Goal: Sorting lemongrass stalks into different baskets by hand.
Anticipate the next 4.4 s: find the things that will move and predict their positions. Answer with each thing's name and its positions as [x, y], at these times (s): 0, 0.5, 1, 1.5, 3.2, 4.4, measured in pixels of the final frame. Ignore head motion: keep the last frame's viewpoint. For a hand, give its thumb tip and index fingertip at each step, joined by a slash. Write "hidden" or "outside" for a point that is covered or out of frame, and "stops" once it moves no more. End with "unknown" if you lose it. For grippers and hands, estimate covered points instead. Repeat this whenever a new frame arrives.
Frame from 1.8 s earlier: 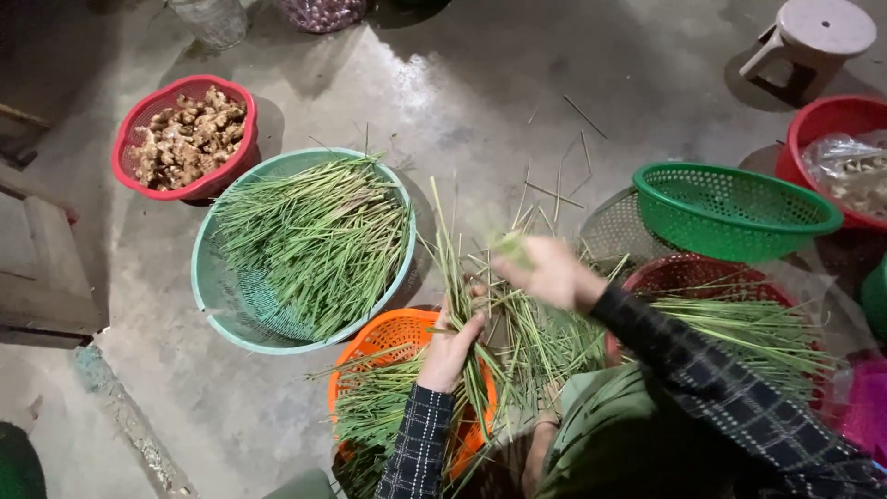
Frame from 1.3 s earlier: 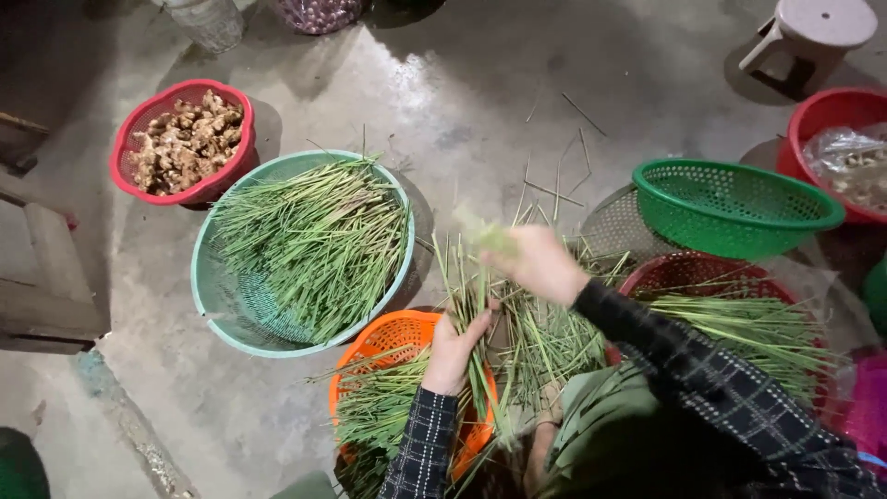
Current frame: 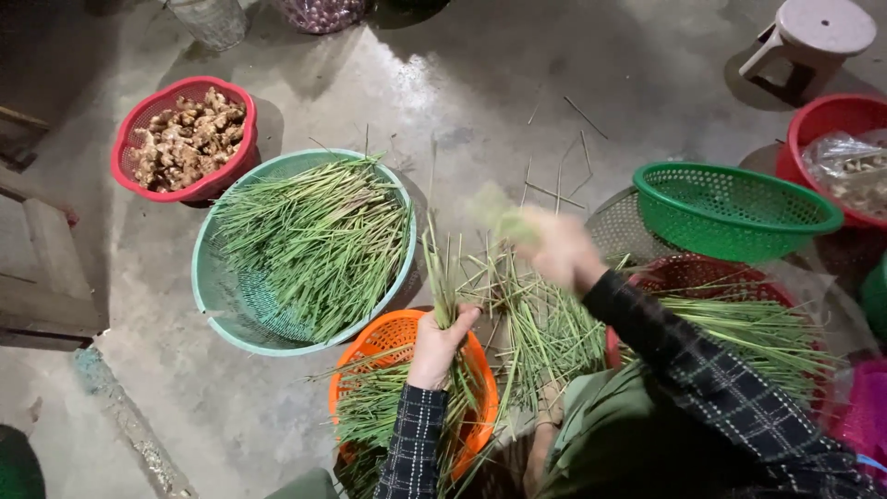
bunch of thick lemongrass stalks: [513, 226] [480, 271] [598, 187] [645, 267] [714, 316] [714, 316]
small bunch of thin lemongrass stalks: [445, 305] [467, 314] [460, 303] hidden hidden hidden
large bunch of lemongrass stalks: [377, 409] [377, 409] [377, 409] [377, 409] [416, 393] [488, 332]
left hand: [477, 312]/[474, 310] [473, 325]/[459, 282] [472, 309]/[481, 301] [508, 196]/[514, 173] [419, 399]/[406, 370] [486, 361]/[454, 288]
right hand: [506, 248]/[502, 229] [466, 294]/[480, 282] [557, 176]/[563, 184] [562, 270]/[546, 249] unknown

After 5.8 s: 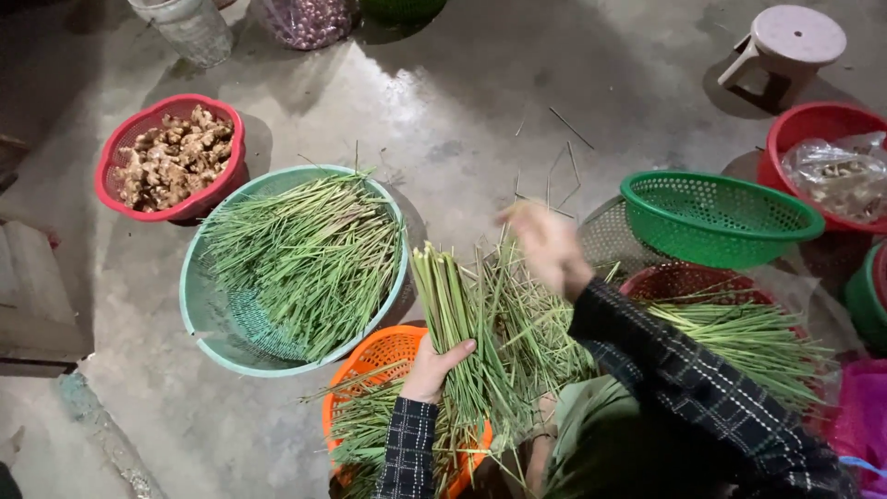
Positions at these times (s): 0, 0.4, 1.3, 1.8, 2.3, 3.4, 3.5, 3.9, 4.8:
bunch of thick lemongrass stalks: hidden hidden [493, 264] [500, 259] [498, 262] [482, 293] [489, 283] [521, 240] [487, 273]
right hand: [510, 227]/[502, 235] [468, 285]/[479, 281] [479, 300]/[484, 286] [499, 278]/[489, 262] [482, 290]/[482, 276] [475, 308]/[484, 305] [482, 290]/[488, 289] [505, 257]/[517, 240] [467, 307]/[474, 291]

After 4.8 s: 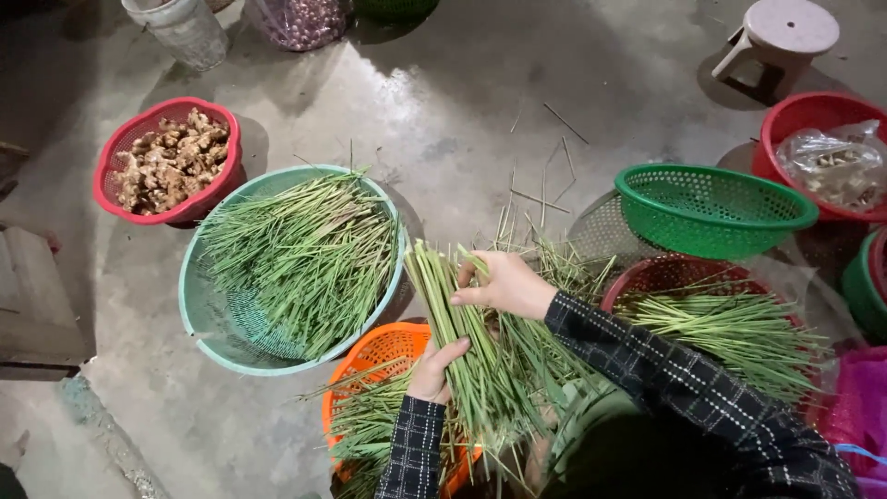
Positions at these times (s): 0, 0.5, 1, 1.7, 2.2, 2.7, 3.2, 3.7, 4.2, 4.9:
large bunch of lemongrass stalks: [455, 330] [461, 331] [439, 321] [467, 260] [454, 293] [443, 316] [454, 319] [433, 289] [449, 319] [438, 307]
bunch of thick lemongrass stalks: [478, 268] [471, 278] [579, 182] [436, 399] [403, 497] [416, 474] [429, 452] [441, 431] [471, 271] [513, 235]
left hand: [466, 342]/[453, 312] [479, 346]/[464, 313] [466, 322]/[458, 312] [460, 276]/[463, 229] [461, 280]/[472, 245] [449, 312]/[455, 272] [458, 312]/[465, 272] [455, 318]/[443, 287] [470, 337]/[465, 298] [479, 315]/[455, 301]
right hand: [459, 302]/[466, 286] [465, 298]/[468, 291] [574, 157]/[555, 168] [407, 408]/[401, 405] [389, 480]/[362, 481] outside outside [434, 436]/[413, 435] [457, 300]/[465, 289] [490, 245]/[497, 241]

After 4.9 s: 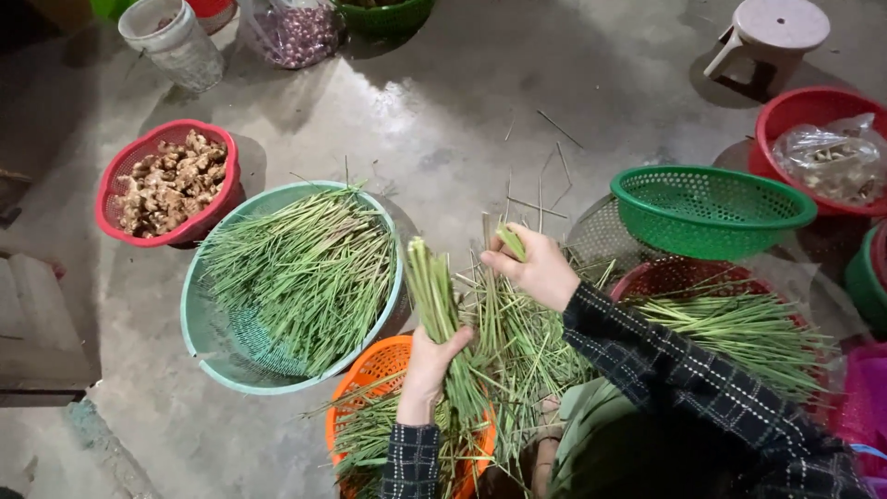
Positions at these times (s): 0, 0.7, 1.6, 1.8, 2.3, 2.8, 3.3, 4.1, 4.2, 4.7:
large bunch of lemongrass stalks: [441, 319] [453, 327] [459, 326] [451, 325] [465, 327] [450, 323] [468, 336] [450, 320] stops
bunch of thick lemongrass stalks: [513, 245] [533, 223] [498, 256] [506, 243] [471, 281] [552, 200] [469, 284] [523, 227] [529, 221] [493, 257]
left hand: [482, 326]/[458, 312] [485, 335]/[466, 319] [474, 328]/[463, 312] [465, 324]/[456, 319] [491, 328]/[479, 304] [457, 308]/[436, 308] [456, 318]/[455, 310] [453, 325]/[449, 319] [456, 318]/[451, 311] [454, 327]/[444, 322]
right hand: [490, 256]/[497, 252] [525, 238]/[512, 219] [476, 276]/[482, 285] [491, 245]/[489, 259] [452, 308]/[466, 296] [537, 213]/[530, 199] [455, 302]/[466, 276] [505, 218]/[501, 220] [508, 224]/[505, 227] [477, 272]/[481, 268]

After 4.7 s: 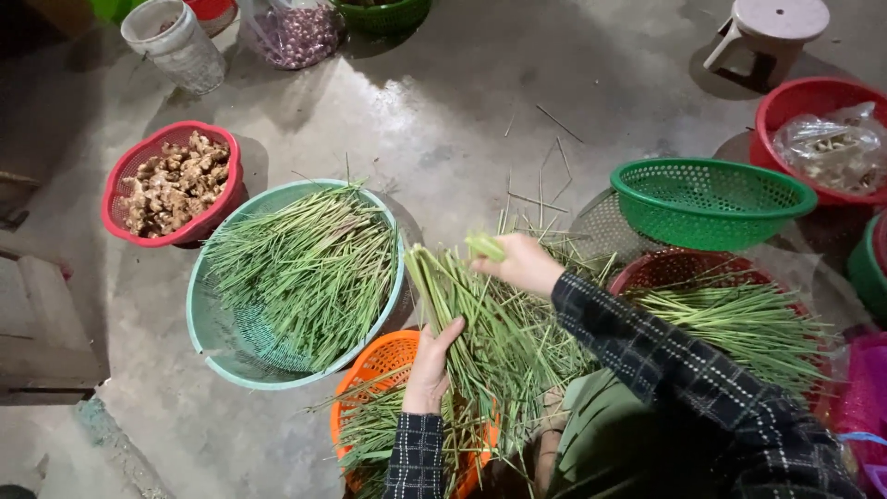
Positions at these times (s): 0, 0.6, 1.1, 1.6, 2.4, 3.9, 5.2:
large bunch of lemongrass stalks: [446, 316] [450, 309] [442, 315] [443, 314] [459, 316] [458, 315] [549, 309]
bunch of thick lemongrass stalks: [491, 251] [472, 269] [504, 223] [487, 245] [484, 248] [512, 238] [609, 206]
left hand: [453, 321]/[443, 317] [464, 316]/[458, 317] [456, 315]/[444, 316] [459, 308]/[459, 308] [483, 326]/[484, 316] [473, 322]/[467, 317] [588, 286]/[589, 264]
right hand: [475, 266]/[479, 262] [460, 286]/[473, 268] [494, 230]/[494, 214] [478, 257]/[470, 247] [467, 270]/[470, 265] [485, 245]/[494, 242] [573, 224]/[582, 190]

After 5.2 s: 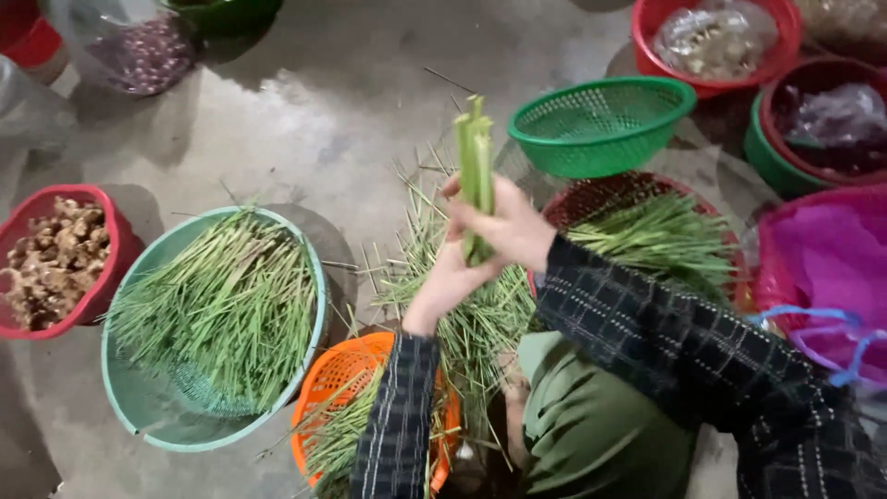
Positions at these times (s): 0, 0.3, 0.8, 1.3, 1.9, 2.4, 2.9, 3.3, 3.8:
bunch of thick lemongrass stalks: [477, 187] [612, 204] [610, 248] stops
large bunch of lemongrass stalks: [340, 432] [340, 432] [340, 432] [340, 432] [340, 432] [340, 432] [393, 446] [364, 404] [329, 374]
left hand: [496, 264]/[492, 242] [451, 284]/[440, 290] [450, 303]/[438, 308] [450, 296]/[447, 297] [453, 302]/[443, 298] [356, 390]/[339, 379] [388, 434]/[361, 422] [377, 419]/[350, 403] [390, 378]/[350, 366]
right hand: [449, 214]/[450, 176] [591, 200]/[580, 193] [568, 265]/[569, 233] [443, 271]/[442, 263] [450, 230]/[444, 229] [477, 303]/[466, 287] [428, 353]/[432, 342] [433, 361]/[411, 304] [355, 366]/[365, 359]

